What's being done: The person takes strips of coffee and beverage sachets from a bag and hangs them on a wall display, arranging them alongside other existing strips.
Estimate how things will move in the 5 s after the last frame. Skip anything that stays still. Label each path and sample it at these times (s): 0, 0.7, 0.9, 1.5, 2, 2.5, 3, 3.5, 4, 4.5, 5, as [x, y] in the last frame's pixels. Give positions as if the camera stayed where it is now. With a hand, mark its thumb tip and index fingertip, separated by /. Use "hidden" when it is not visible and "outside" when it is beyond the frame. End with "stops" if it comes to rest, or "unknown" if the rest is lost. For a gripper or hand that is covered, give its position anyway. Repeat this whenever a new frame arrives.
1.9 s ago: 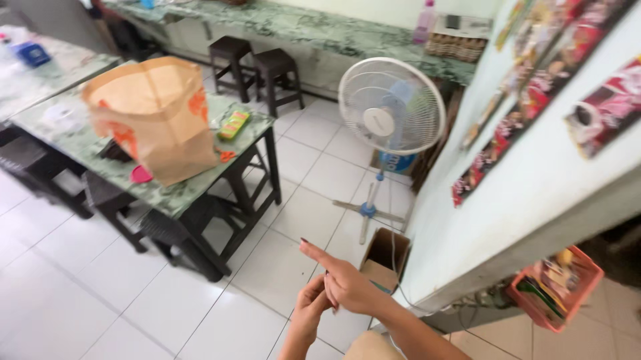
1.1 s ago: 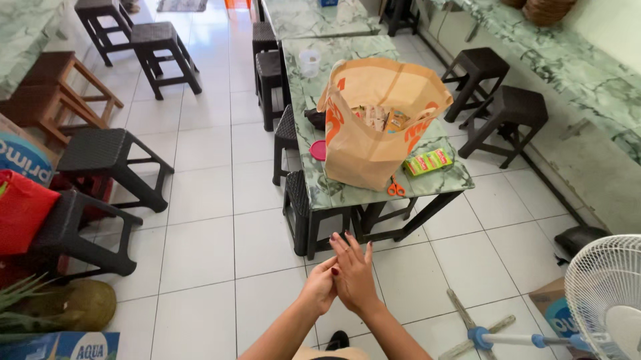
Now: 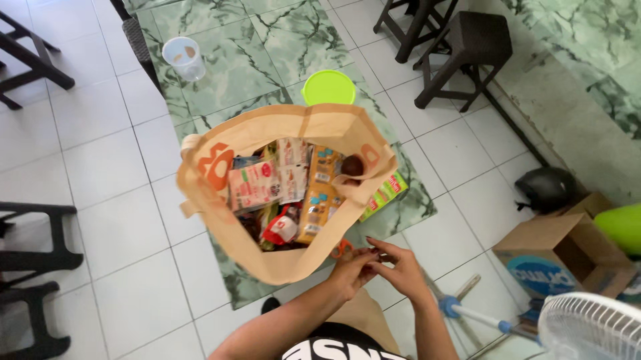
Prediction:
tan tote bag with orange lettering: [285, 190] [285, 190] [285, 190] [285, 190] [285, 190] [313, 154] [316, 168] [314, 171] [307, 170] [301, 175] [298, 168]
folded strip of gold coffee sachets: [320, 195] [320, 195] [320, 195] [320, 195] [320, 195] [320, 195] [325, 193] [327, 186] [321, 180] [318, 186] [314, 180]
left hand: [373, 251]/[369, 251] [373, 210]/[371, 209] [374, 203]/[374, 202] [406, 187]/[404, 183] [396, 170]/[404, 153] [246, 202]/[237, 183] [234, 218]/[209, 184] [225, 226]/[213, 187] [225, 229]/[217, 187] [227, 230]/[223, 187] [231, 223]/[222, 187]
right hand: [372, 262]/[368, 237] [358, 163]/[359, 158] [358, 167]/[358, 164] [358, 165]/[358, 160] [382, 99]/[377, 94] [334, 158]/[316, 157] [321, 173]/[314, 172] [343, 175]/[327, 169] [352, 190]/[333, 143] [342, 168]/[298, 145] [330, 153]/[317, 148]

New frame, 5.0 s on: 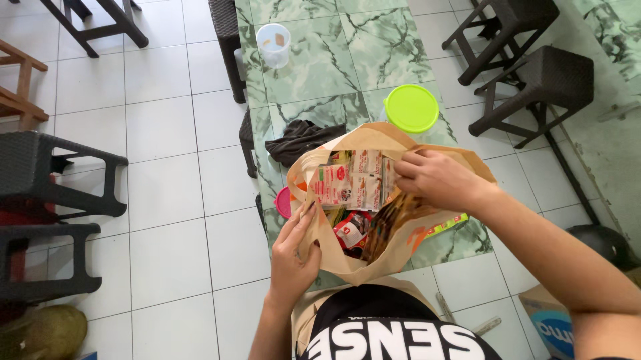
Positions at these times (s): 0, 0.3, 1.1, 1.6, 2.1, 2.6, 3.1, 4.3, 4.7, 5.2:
tan tote bag with orange lettering: [381, 200] [364, 205] [391, 198] stops
folded strip of gold coffee sachets: [393, 215] [426, 185] [395, 168] [441, 175] [455, 197] [471, 196] [435, 202] [391, 223] [389, 228] [388, 230]
left hand: [312, 244]/[313, 207] [331, 224]/[330, 198] [395, 184]/[392, 156] [417, 172]/[414, 158] [461, 194]/[411, 144] [471, 204]/[417, 157] [440, 204]/[392, 168] [394, 194]/[377, 168] [403, 196]/[388, 178] [392, 186]/[377, 179]
right hand: [417, 192]/[406, 185] [468, 187]/[466, 193] [521, 151]/[537, 140] [453, 246]/[493, 172] [479, 219]/[450, 179] [507, 207]/[526, 194] [449, 202]/[463, 190] [403, 214]/[416, 199] [401, 215]/[425, 199] [404, 215]/[411, 213]

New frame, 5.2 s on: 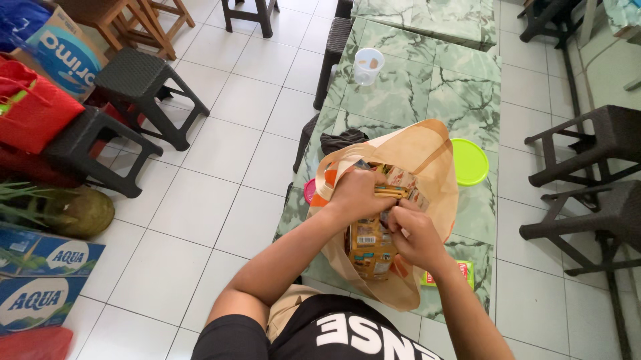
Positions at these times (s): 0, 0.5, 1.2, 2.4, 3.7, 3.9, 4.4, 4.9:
folded strip of gold coffee sachets: [374, 235] [376, 233] [368, 231] [334, 226] [338, 245] [331, 242] [327, 242] [364, 250]
piece of clear tape: hidden hidden hidden hidden hidden [492, 127] [458, 230] [429, 243]
left hand: [395, 199]/[386, 189] [394, 201]/[381, 188] [372, 204]/[390, 179] [326, 205]/[314, 212] [351, 240]/[354, 239] [348, 235]/[347, 232] [343, 227]/[346, 222] [373, 230]/[371, 229]
right hand: [394, 229]/[400, 228] [373, 224]/[386, 223] [428, 204]/[415, 220] [426, 209]/[430, 192] [444, 155]/[448, 157] [501, 134]/[500, 139] [470, 224]/[466, 220] [434, 236]/[436, 234]

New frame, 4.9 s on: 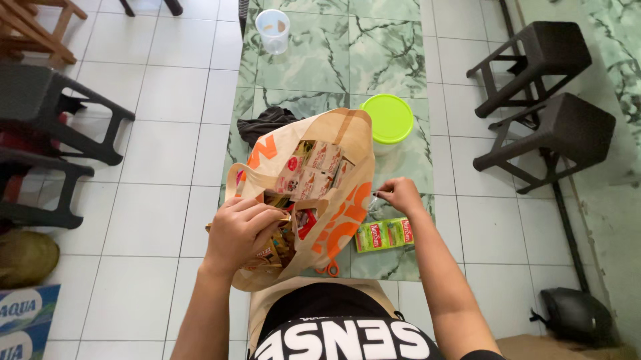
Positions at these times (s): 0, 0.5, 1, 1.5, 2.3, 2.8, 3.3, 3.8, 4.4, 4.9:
folded strip of gold coffee sachets: [272, 242] [240, 223] [264, 205] [330, 218] [364, 235] [358, 232] [360, 250] [355, 257] [354, 258] [372, 265]
left hand: [279, 217]/[276, 217] [182, 217]/[179, 220] [151, 234]/[164, 229] [290, 225]/[261, 193] [353, 217]/[319, 226] [359, 239]/[339, 235] [357, 236]/[350, 235] [350, 231]/[343, 242] [356, 231]/[349, 240] [376, 257]/[345, 182]
right hand: [377, 195]/[380, 191] [378, 183]/[388, 184] [356, 217]/[379, 151] [363, 210]/[348, 159] [375, 173]/[355, 162] [368, 189]/[348, 175] [359, 207]/[346, 187] [345, 209]/[342, 205] [347, 199]/[346, 199] [364, 219]/[362, 208]

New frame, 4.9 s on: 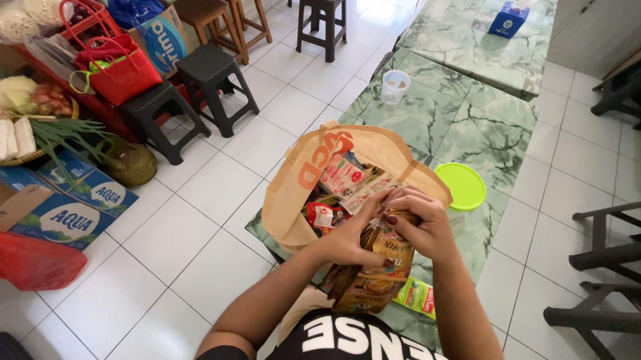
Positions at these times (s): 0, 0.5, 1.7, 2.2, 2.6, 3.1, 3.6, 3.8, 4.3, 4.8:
folded strip of gold coffee sachets: [376, 262] [374, 223] [365, 257] [375, 253] [385, 249] [386, 254] [391, 252] [390, 250] [401, 253] [403, 261]
piece of clear tape: hidden hidden hidden hidden hidden [412, 244] [422, 250] [422, 252] [420, 257] [418, 262]
left hand: [382, 259]/[388, 190] [385, 237]/[369, 183] [381, 258]/[388, 222] [399, 244]/[390, 216] [405, 244]/[388, 211] [410, 254]/[392, 213] [408, 250]/[393, 213] [405, 249]/[390, 210] [410, 262]/[402, 220] [414, 274]/[415, 229]
right hand: [388, 217]/[390, 208] [379, 232]/[395, 223] [396, 255]/[398, 248] [409, 243]/[412, 244] [410, 245]/[413, 246] [423, 253]/[427, 258] [444, 259]/[446, 257] [450, 257]/[466, 259] [409, 257]/[434, 258] [437, 265]/[437, 269]

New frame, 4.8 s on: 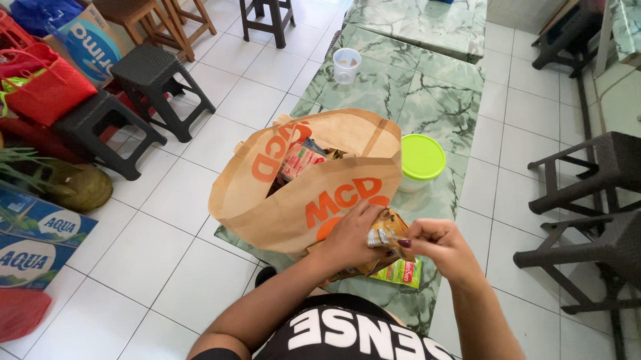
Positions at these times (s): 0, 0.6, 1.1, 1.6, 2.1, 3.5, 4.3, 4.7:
folded strip of gold coffee sachets: [379, 243] [389, 253] [390, 260] [383, 257] [377, 252] [383, 259] [376, 258] [376, 255]
piece of clear tape: [393, 241] [436, 236] [407, 237] [425, 218] [411, 241] [400, 215] [394, 217] [398, 211]
left hand: [390, 254]/[386, 210] [373, 267]/[382, 240] [385, 249]/[402, 226] [412, 213]/[391, 207] [388, 186]/[375, 195] [393, 270]/[382, 256] [394, 239]/[392, 224] [396, 235]/[396, 229]
right hand: [411, 242]/[411, 245] [503, 220]/[490, 226] [455, 207]/[445, 216] [471, 209]/[465, 218] [441, 267]/[455, 274] [416, 228]/[420, 214] [390, 228]/[398, 219] [398, 223]/[397, 223]

